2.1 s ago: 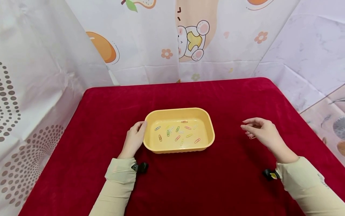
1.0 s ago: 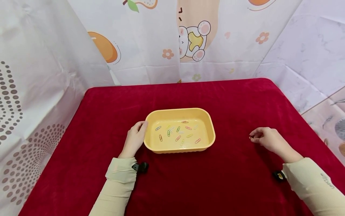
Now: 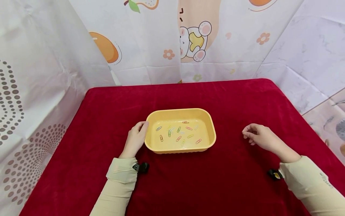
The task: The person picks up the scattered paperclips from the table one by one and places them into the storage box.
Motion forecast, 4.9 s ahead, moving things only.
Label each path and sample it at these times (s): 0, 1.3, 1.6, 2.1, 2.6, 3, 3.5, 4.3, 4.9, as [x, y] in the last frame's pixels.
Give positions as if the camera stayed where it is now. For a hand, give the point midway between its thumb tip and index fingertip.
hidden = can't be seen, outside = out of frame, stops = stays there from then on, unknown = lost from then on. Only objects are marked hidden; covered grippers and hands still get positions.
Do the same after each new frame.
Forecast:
yellow paperclip: [243, 133] [222, 127] [216, 126] [209, 126] [207, 127] [204, 141] stops
right hand: [243, 135] [221, 125] [215, 123] [207, 123] [205, 124] [207, 123] [214, 122] [238, 122] [251, 125]

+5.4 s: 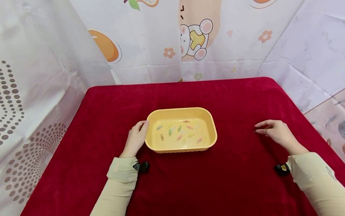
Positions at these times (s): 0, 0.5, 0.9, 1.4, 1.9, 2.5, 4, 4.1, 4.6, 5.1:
pale blue-green paperclip: [256, 131] [255, 130] [255, 130] [254, 129] [247, 127] [236, 124] [187, 110] [185, 110] [171, 112] [164, 113]
right hand: [258, 130] [255, 131] [255, 132] [254, 131] [247, 128] [235, 124] [186, 113] [183, 113] [169, 114] [162, 115]

